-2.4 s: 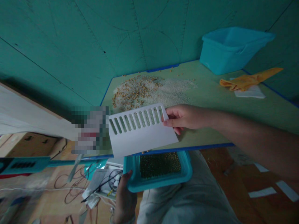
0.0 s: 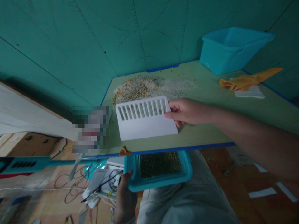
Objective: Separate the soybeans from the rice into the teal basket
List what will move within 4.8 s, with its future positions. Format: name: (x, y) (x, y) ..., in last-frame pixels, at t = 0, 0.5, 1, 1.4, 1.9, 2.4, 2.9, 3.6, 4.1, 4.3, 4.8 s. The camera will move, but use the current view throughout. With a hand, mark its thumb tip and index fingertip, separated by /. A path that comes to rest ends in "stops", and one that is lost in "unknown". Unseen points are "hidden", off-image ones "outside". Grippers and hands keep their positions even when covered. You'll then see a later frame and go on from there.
white slotted plastic scraper: (146, 119) (153, 91) (153, 99) (151, 102) (149, 105) (147, 111) (144, 118) (142, 116) (142, 122) (141, 124) (141, 128)
shallow teal basket with beans: (158, 167) (158, 168) (158, 169) (158, 169) (157, 168) (156, 168) (151, 168) stops
left hand: (131, 169)/(131, 168) (132, 169)/(132, 168) (132, 170)/(132, 170) (132, 169)/(131, 172) (131, 170)/(132, 168) (131, 168)/(131, 168) (125, 170)/(122, 166) (126, 169)/(124, 169) (127, 169)/(125, 165) (125, 170)/(124, 166) (124, 169)/(122, 164)
right hand: (164, 117)/(167, 119) (171, 94)/(172, 97) (168, 99)/(170, 102) (167, 101)/(168, 104) (166, 105)/(168, 107) (164, 109)/(165, 111) (162, 115)/(164, 116) (161, 115)/(162, 118) (159, 120)/(162, 121) (159, 121)/(162, 123) (159, 123)/(161, 125)

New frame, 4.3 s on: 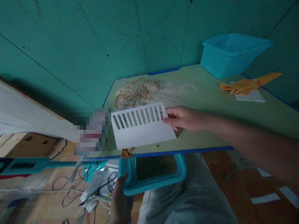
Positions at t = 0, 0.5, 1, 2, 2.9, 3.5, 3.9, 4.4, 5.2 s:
white slotted plastic scraper: (143, 126) (143, 131) (145, 140) (157, 98) (153, 103) (151, 104) (149, 112) (147, 115) (145, 121)
shallow teal basket with beans: (153, 171) (152, 171) (160, 171) (160, 172) (161, 172) (162, 171) (158, 171) (154, 171) (163, 171)
left hand: (126, 172)/(125, 169) (125, 172)/(123, 167) (131, 169)/(128, 166) (134, 173)/(134, 172) (135, 171)/(136, 171) (136, 172)/(137, 170) (131, 171)/(131, 170) (128, 172)/(127, 169) (136, 172)/(136, 168)
right hand: (161, 124)/(164, 126) (161, 126)/(163, 127) (162, 132)/(165, 134) (170, 99)/(172, 101) (168, 104)/(168, 105) (166, 106)/(166, 107) (165, 112)/(168, 114) (164, 113)/(167, 116) (162, 120)/(166, 121)

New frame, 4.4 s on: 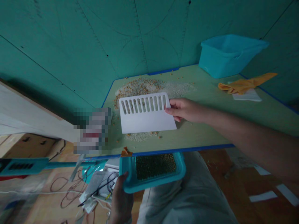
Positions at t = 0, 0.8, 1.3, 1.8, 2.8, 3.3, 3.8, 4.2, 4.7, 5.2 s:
white slotted plastic scraper: (147, 114) (145, 119) (144, 126) (147, 132) (140, 120) (135, 129) (136, 126) (138, 133) (152, 113) (164, 95)
shallow teal basket with beans: (153, 169) (162, 169) (164, 169) (164, 169) (143, 170) (140, 171) (140, 171) (144, 171) (149, 170) (151, 170)
left hand: (128, 171)/(127, 167) (136, 170)/(136, 166) (137, 169)/(138, 167) (137, 168)/(138, 165) (117, 173)/(119, 165) (113, 174)/(113, 166) (114, 174)/(112, 166) (117, 175)/(119, 166) (123, 172)/(123, 168) (125, 172)/(124, 168)
right hand: (163, 112)/(166, 114) (162, 119)/(166, 119) (161, 124)/(165, 123) (164, 131)/(165, 129) (156, 122)/(159, 123) (151, 129)/(155, 130) (155, 125)/(159, 126) (158, 134)/(160, 136) (166, 117)/(170, 122) (178, 100)/(178, 104)

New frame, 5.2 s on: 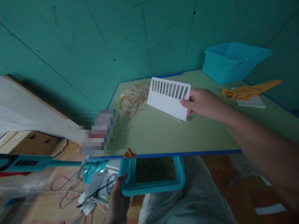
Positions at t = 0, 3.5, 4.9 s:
white slotted plastic scraper: (169, 98) (152, 112) (150, 123)
right hand: (182, 104)/(182, 107) (170, 109)/(176, 113) (167, 118)/(171, 121)

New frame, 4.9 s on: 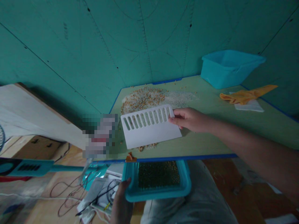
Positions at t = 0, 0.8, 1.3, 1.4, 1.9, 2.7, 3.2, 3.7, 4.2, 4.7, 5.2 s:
white slotted plastic scraper: (151, 127) (151, 133) (153, 125) (155, 118) (153, 130) (154, 142) (154, 136) (144, 131) (141, 143) (141, 145) (142, 139)
shallow teal basket with beans: (157, 177) (158, 178) (159, 178) (159, 178) (160, 178) (163, 176) (167, 175) (130, 187) (133, 185) stops
left hand: (134, 182)/(128, 178) (131, 177)/(131, 170) (132, 178)/(132, 175) (133, 178)/(133, 176) (134, 178)/(133, 178) (133, 176)/(133, 170) (138, 174)/(139, 170) (104, 196)/(106, 181) (105, 190)/(107, 178) (106, 190)/(107, 175) (103, 187)/(107, 176)
right hand: (167, 122)/(171, 126) (168, 126)/(172, 129) (171, 119)/(175, 122) (171, 115)/(174, 119) (168, 124)/(173, 127) (170, 135)/(175, 134) (171, 132)/(175, 132) (152, 132)/(159, 132) (148, 143)/(157, 142) (150, 145)/(160, 144) (150, 140)/(157, 140)

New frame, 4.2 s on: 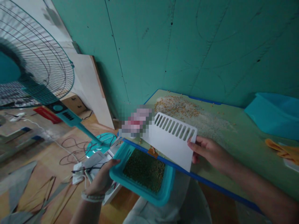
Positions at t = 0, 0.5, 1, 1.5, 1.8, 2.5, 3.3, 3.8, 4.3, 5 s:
white slotted plastic scraper: (172, 141) (173, 142) (172, 138) (174, 141) (185, 139) (183, 138) stops
shallow teal basket with beans: (143, 172) (145, 173) (144, 173) (143, 172) (151, 177) (161, 184) (163, 183) stops
left hand: (122, 162)/(125, 154) (123, 162)/(127, 151) (123, 158)/(127, 152) (123, 159)/(128, 151) (129, 162)/(132, 158) (137, 166)/(138, 164) (140, 165)/(141, 162) stops
right hand: (183, 143)/(186, 148) (187, 146)/(189, 150) (183, 142)/(185, 146) (192, 142)/(191, 148) (203, 140)/(202, 146) (198, 142)/(198, 146) stops

